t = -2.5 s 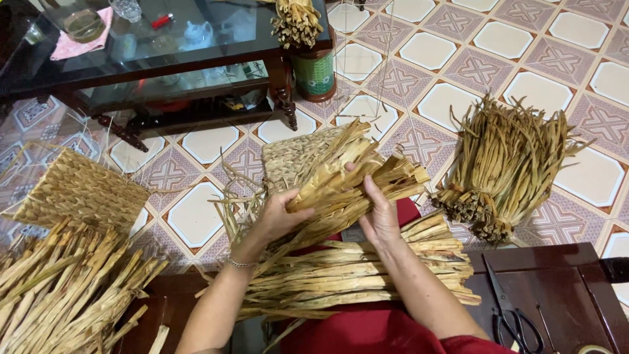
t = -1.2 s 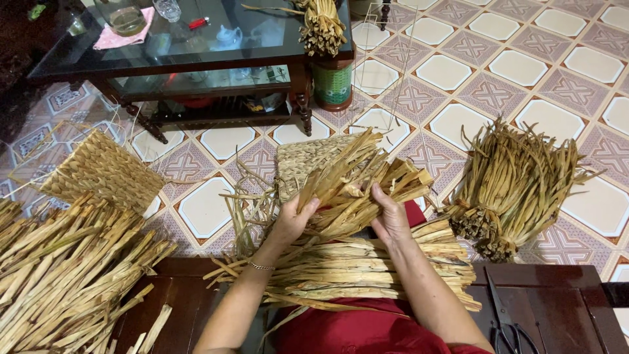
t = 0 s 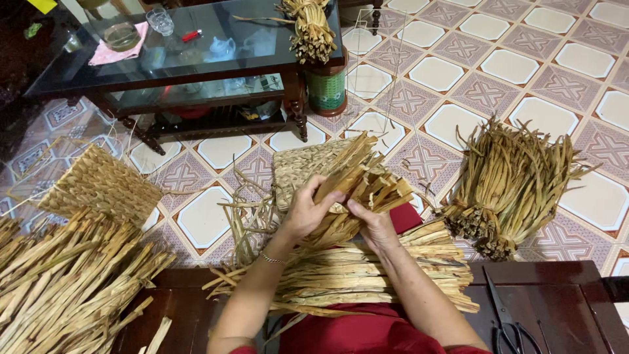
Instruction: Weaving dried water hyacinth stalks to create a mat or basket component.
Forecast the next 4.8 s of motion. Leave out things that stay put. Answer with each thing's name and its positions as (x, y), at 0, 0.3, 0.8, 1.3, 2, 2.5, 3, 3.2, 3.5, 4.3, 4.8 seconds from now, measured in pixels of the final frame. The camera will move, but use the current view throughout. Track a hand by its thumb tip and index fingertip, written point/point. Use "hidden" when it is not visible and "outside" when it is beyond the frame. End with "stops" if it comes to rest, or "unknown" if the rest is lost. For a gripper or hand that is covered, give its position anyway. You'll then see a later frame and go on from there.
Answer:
thick bunch of dried hyacinth stalks: (344, 202) (348, 203) (349, 205) (350, 215) (350, 231) (352, 222) (349, 223) (343, 221) (344, 213) stops
small handful of dried hyacinth stalks: hidden hidden hidden hidden (337, 162) (333, 166) (328, 164) (323, 151) (332, 163) hidden hidden
left hand: (337, 192)/(336, 187) (340, 200)/(337, 202) (333, 205)/(335, 208) (340, 209)/(352, 212) (321, 177)/(317, 183) (332, 183)/(322, 164) (319, 176)/(314, 168) (322, 165)/(314, 155) (315, 177)/(313, 170) (320, 218)/(319, 203) (318, 221)/(325, 214)
right hand: (352, 203)/(356, 184) (354, 204)/(355, 187) (353, 206)/(352, 195) (349, 224)/(342, 187) (373, 211)/(367, 220) (371, 202)/(365, 211) (373, 203)/(364, 204) (377, 198)/(370, 199) (380, 188)/(373, 182) (356, 201)/(353, 192) (346, 207)/(342, 192)

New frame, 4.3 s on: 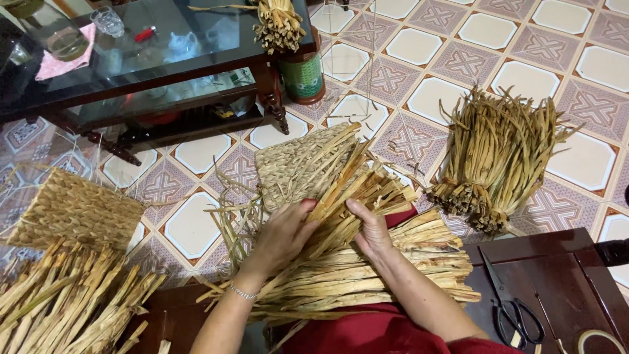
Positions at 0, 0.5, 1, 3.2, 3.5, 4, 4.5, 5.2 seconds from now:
thick bunch of dried hyacinth stalks: (339, 216) (339, 217) (329, 201) (114, 81) (175, 77) (285, 127) (199, 127) (296, 170)
single dried hyacinth stalk: hidden hidden hidden (386, 153) (354, 107) (320, 169) (303, 124) hidden
left hand: (316, 225)/(313, 210) (314, 228)/(320, 218) (336, 223)/(322, 201) (47, 24)/(34, 15) (195, 85)/(191, 78) (302, 135)/(296, 130) (220, 128)/(217, 116) (310, 176)/(312, 162)
right hand: (351, 203)/(347, 192) (341, 212)/(335, 194) (327, 206)/(324, 191) (388, 130)/(384, 135) (381, 99)/(374, 102) (330, 143)/(324, 129) (375, 143)/(375, 142) (331, 153)/(337, 142)

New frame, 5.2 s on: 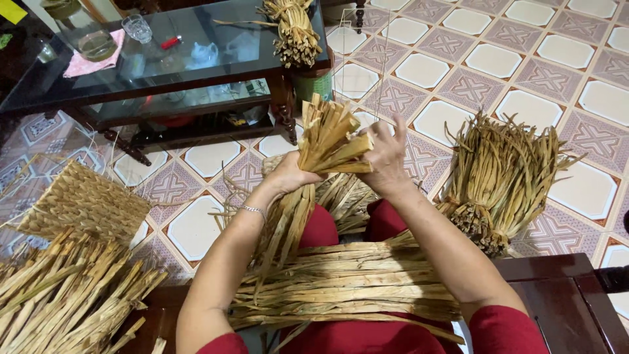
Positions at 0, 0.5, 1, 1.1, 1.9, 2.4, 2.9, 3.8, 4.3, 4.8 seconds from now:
thick bunch of dried hyacinth stalks: (307, 172) (264, 168) (363, 242) (374, 247) (377, 243) (384, 246) (379, 248) hidden hidden hidden
large pile of long flat hyacinth stalks: (344, 283) (344, 283) (344, 283) (344, 283) (353, 278) (353, 276) (346, 269) (324, 269) (322, 272) (326, 277)
left hand: (321, 180)/(323, 165) (264, 173)/(272, 157) (397, 269)/(376, 224) (405, 274)/(380, 233) (395, 264)/(384, 207) (404, 271)/(399, 210) (405, 282)/(402, 206) (381, 294)/(395, 230) (397, 312)/(404, 233) (410, 288)/(398, 236)
right hand: (344, 157)/(351, 146) (438, 170)/(440, 163) (492, 250)/(480, 241) (498, 251)/(476, 241) (470, 266)/(459, 238) (460, 341)/(469, 295) (427, 279)/(439, 250) (468, 234)/(446, 210) (452, 230)/(427, 206) (477, 225)/(446, 204)

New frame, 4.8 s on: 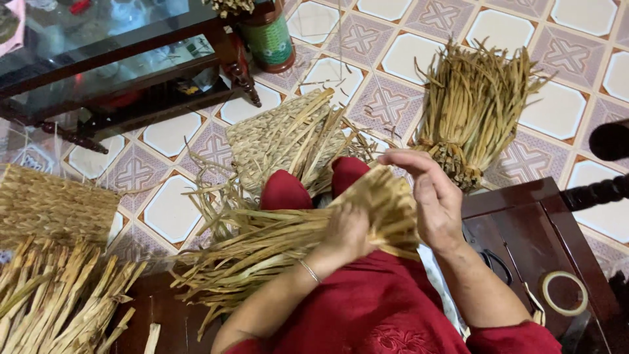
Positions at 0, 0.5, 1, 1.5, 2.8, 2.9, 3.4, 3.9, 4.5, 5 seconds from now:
large pile of long flat hyacinth stalks: (305, 241) (315, 247) (325, 251) stops
loose bunch of thin hyacinth stalks: (307, 146) (307, 146) (307, 146) (302, 141) (299, 139) (298, 137) (293, 133) (291, 137) (295, 131) (322, 121)
left hand: (380, 242)/(364, 193) (384, 242)/(383, 204) (325, 159)/(327, 163) (319, 175)/(302, 149) (317, 163)/(304, 133) (315, 164)/(293, 136) (296, 148)/(284, 136) (294, 152)/(286, 151) (300, 144)/(297, 143) (319, 149)/(316, 138)
right hand: (422, 173)/(395, 155) (347, 106)/(333, 106) (340, 146)/(333, 147) (370, 138)/(357, 138) (352, 130)/(347, 131) (351, 130)/(346, 131) (347, 133)/(344, 132) (344, 133)/(341, 132) (341, 133)/(337, 132) (319, 136)/(321, 122)

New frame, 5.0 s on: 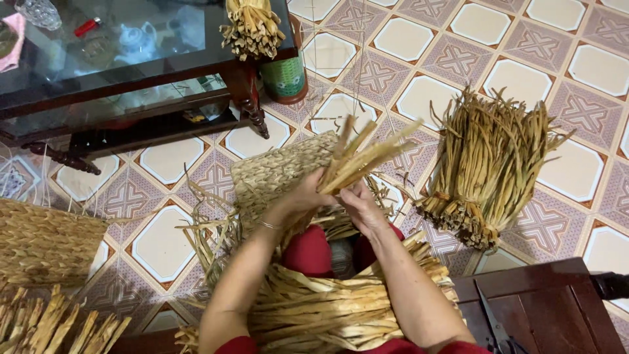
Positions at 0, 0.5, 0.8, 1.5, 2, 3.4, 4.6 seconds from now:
loose bunch of thin hyacinth stalks: (344, 172) (362, 186) (367, 187) (361, 189) (371, 184) (360, 177) (338, 178)
left hand: (338, 201)/(333, 185) (328, 212)/(326, 187) (332, 219)/(329, 211) (321, 232)/(321, 197) (310, 231)/(305, 207) (354, 170)/(346, 159) (326, 120)/(324, 111)
right hand: (342, 192)/(341, 169) (359, 178)/(353, 173) (367, 178)/(363, 166) (361, 178)/(355, 172) (381, 173)/(380, 165) (341, 191)/(345, 181) (331, 195)/(327, 191)

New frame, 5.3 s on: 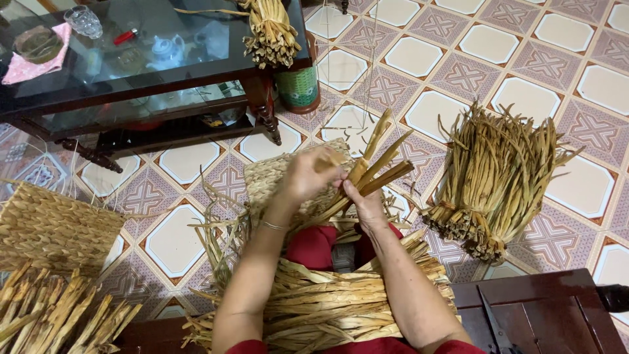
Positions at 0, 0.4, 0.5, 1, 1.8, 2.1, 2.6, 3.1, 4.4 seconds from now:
loose bunch of thin hyacinth stalks: (354, 179) (344, 181) (338, 178) (337, 176) (337, 177) (334, 178) (322, 179) (346, 191) (310, 177)
left hand: (341, 164)/(338, 158) (340, 156)/(340, 152) (334, 147)/(339, 142) (347, 156)/(338, 146) (348, 164)/(340, 157) (348, 163)/(345, 161) (339, 166)/(336, 166) (355, 199)/(355, 185) (327, 165)/(323, 165)
right hand: (345, 182)/(344, 176) (345, 184)/(340, 178) (343, 185)/(338, 180) (338, 191)/(337, 188) (331, 197)/(335, 183) (331, 202)/(335, 191) (353, 178)/(338, 175) (382, 170)/(356, 156) (348, 229)/(350, 215)

